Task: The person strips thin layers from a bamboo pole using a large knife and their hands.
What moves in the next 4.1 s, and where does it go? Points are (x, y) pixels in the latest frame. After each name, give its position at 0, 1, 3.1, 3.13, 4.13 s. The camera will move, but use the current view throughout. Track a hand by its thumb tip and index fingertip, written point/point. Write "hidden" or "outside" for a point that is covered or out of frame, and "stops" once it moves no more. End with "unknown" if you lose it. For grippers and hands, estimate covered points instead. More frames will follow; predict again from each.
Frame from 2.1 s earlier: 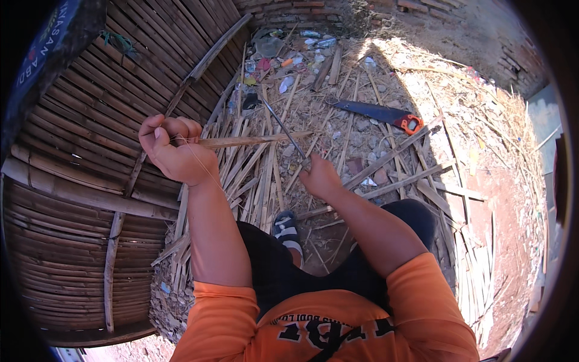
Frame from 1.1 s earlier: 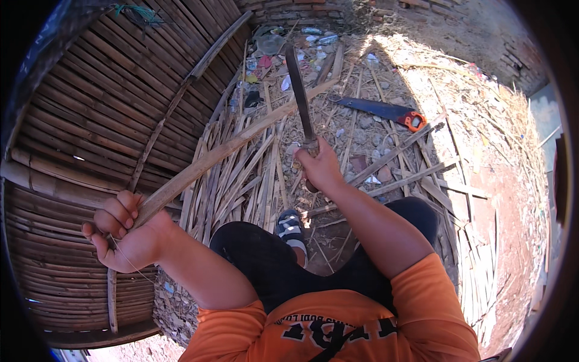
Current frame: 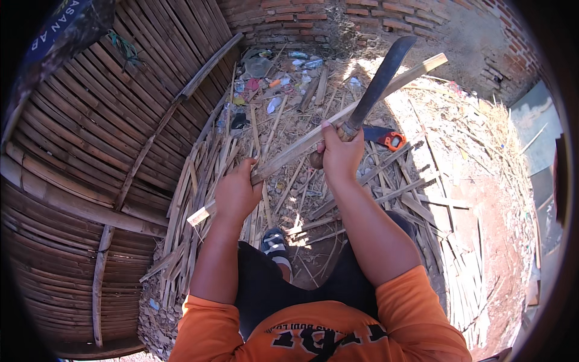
large machete knife: (369, 98) (294, 103) (283, 123) (276, 134) (282, 123)
long flat bamboo strip: (312, 138) (269, 136) (256, 161) (255, 167) (245, 173)
left hand: (262, 183)/(248, 162) (238, 187)/(230, 190) (196, 269)/(191, 269) (195, 271)/(191, 269) (200, 299)/(196, 305)
right hand: (324, 121)/(336, 124) (323, 144)/(329, 133) (317, 161)/(321, 149) (319, 160)/(323, 148) (325, 156)/(331, 146)

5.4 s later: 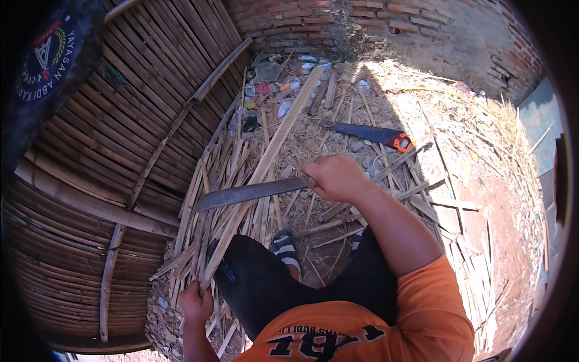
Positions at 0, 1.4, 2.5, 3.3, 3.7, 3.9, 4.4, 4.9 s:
large machete knife: (258, 191) (263, 174) (253, 200) (252, 226) (252, 206) (297, 116) (262, 170) (253, 178)
long flat bamboo strip: (262, 169) (267, 168) (274, 162) (280, 165) (271, 165) (261, 170) (253, 161) (274, 168)
left hand: (206, 286)/(201, 291) (215, 278)/(209, 283) (221, 270)/(213, 275) (225, 265)/(217, 272) (220, 269)/(211, 276) (214, 275)/(203, 283) (214, 260)/(204, 262) (224, 254)/(216, 254)
right hand: (315, 183)/(315, 170) (317, 184)/(318, 172) (307, 191)/(306, 178) (303, 206)/(299, 193) (307, 197)/(307, 187) (334, 149)/(338, 140) (316, 184)/(318, 171) (307, 190)/(306, 178)

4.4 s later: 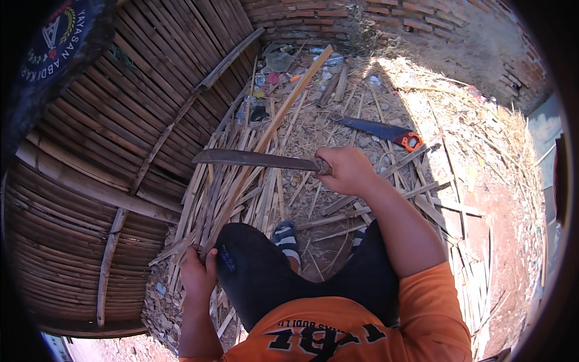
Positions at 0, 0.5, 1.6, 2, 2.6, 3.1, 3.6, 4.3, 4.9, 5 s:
large machete knife: (266, 160) (256, 168) (267, 146) (245, 192) (316, 107) (262, 159) (272, 143) (300, 93) (338, 90) (340, 89)
long flat bamboo strip: (257, 151) (278, 159) (272, 152) (266, 148) (269, 158) (280, 155) (269, 152) (217, 103) (233, 109) (237, 118)
left hand: (213, 249)/(203, 251) (223, 244)/(216, 243) (222, 253)/(221, 259) (225, 251)/(230, 264) (215, 262)/(215, 272) (217, 242)/(207, 236) (206, 247)/(200, 245) (201, 88)/(222, 92) (210, 104)/(188, 112) (218, 126)/(164, 117)
right hand: (320, 176)/(323, 164) (310, 183)/(310, 171) (316, 168)/(316, 158) (302, 191)/(299, 179) (337, 147)/(341, 138) (314, 178)/(314, 166) (322, 162)/(324, 149) (306, 162)/(315, 159) (322, 156)/(332, 146) (328, 154)/(338, 143)

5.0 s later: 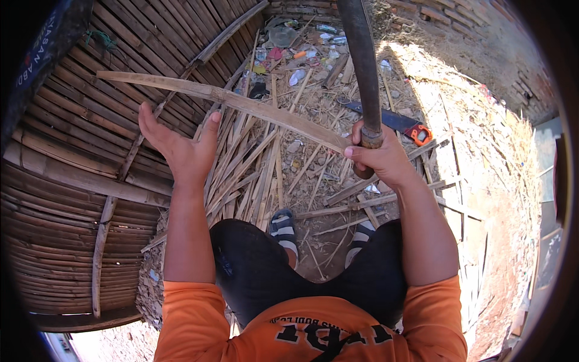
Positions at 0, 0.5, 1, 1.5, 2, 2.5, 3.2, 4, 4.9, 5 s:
large machete knife: (366, 77) (362, 87) (335, 88) (249, 167) (290, 119) (278, 141) (399, 68) (374, 182) (375, 127) (372, 123)
long flat bamboo strip: (237, 102) (253, 177) (240, 170) (259, 171) (249, 169) (231, 191) (193, 158) hidden hidden hidden
narrow bamboo strip with a knot: (378, 201) (378, 201) (378, 201) (378, 201) (378, 201) (378, 201) (378, 201) (384, 200) (339, 95) (329, 88)
left hand: (214, 112)/(146, 102) (203, 201)/(198, 161) (216, 204)/(204, 204) (239, 207)/(225, 210) (229, 216)/(217, 222) (209, 233)/(199, 235) (192, 182)/(176, 163) (186, 273)/(183, 267) (245, 119)/(227, 97) (199, 55)/(194, 57)
right hand: (345, 152)/(357, 140) (365, 157)/(368, 143) (355, 140)/(364, 125) (308, 178)/(312, 166) (338, 157)/(342, 144) (336, 151)/(340, 140) (396, 118)/(405, 118) (389, 206)/(393, 195) (396, 165)/(403, 155) (395, 164)/(402, 154)

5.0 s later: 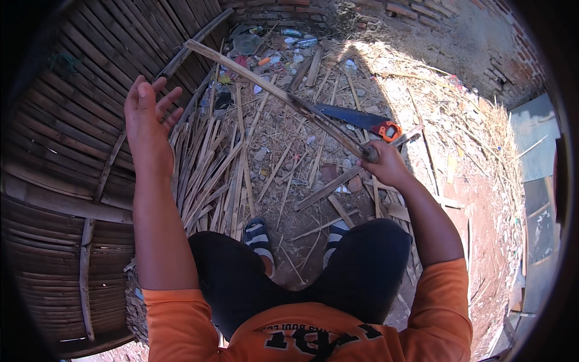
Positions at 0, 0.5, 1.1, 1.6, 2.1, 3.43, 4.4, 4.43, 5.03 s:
large machete knife: (331, 125) (303, 129) (270, 90) (267, 105) (286, 95) (312, 105) (228, 142) (228, 143) (223, 139)
narrow bamboo strip with a knot: (282, 95) (218, 138) (213, 132) (223, 123) (225, 124) (181, 144) (188, 150) (187, 151) (170, 140)
left hand: (144, 81)/(146, 80) (47, 103)/(75, 90) (88, 79)/(124, 84) (100, 54)/(145, 56) (102, 56)/(145, 57) (37, 70)/(73, 70) (75, 87)/(116, 91) (75, 86)/(117, 90) (77, 78)/(110, 81)
right hand: (359, 164)/(366, 152) (339, 164)/(343, 143) (292, 157)/(304, 142) (283, 173)/(297, 162) (288, 168)/(304, 151) (308, 162)/(310, 156) (250, 197)/(264, 179) (251, 198)/(265, 178) (245, 191)/(260, 178)

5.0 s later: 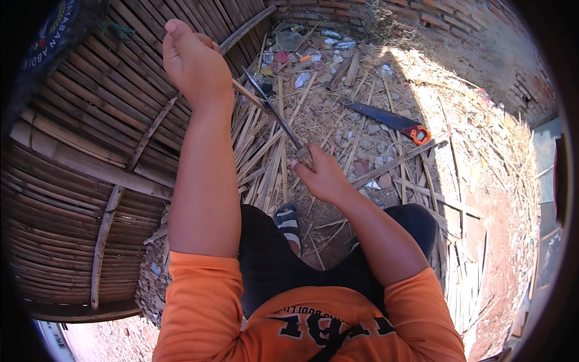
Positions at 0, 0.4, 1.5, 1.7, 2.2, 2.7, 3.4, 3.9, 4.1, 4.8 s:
large machete knife: (277, 115) (284, 114) (271, 113) (295, 81) (285, 101) (273, 109) (291, 93) (275, 118) (304, 88) (310, 76)
narrow bamboo strip with a knot: (249, 94) (256, 92) (243, 96) (245, 100) (256, 103) (254, 99) (255, 100) (256, 102) (259, 97) (266, 101)
left hand: (165, 26)/(197, 38) (189, 2)/(213, 16) (160, 19)/(188, 25) (160, 22)/(188, 25) (175, 16)/(205, 21) (171, 18)/(203, 22) (173, 19)/(203, 23) (176, 16)/(205, 20) (181, 12)/(210, 18) (187, 12)/(214, 16)
right hand: (292, 164)/(306, 155) (303, 162)/(315, 154) (288, 163)/(298, 163) (295, 145)/(303, 145) (296, 150)/(307, 144) (291, 158)/(303, 156) (299, 153)/(312, 139) (294, 163)/(306, 153) (306, 146)/(320, 133) (303, 148)/(313, 139)

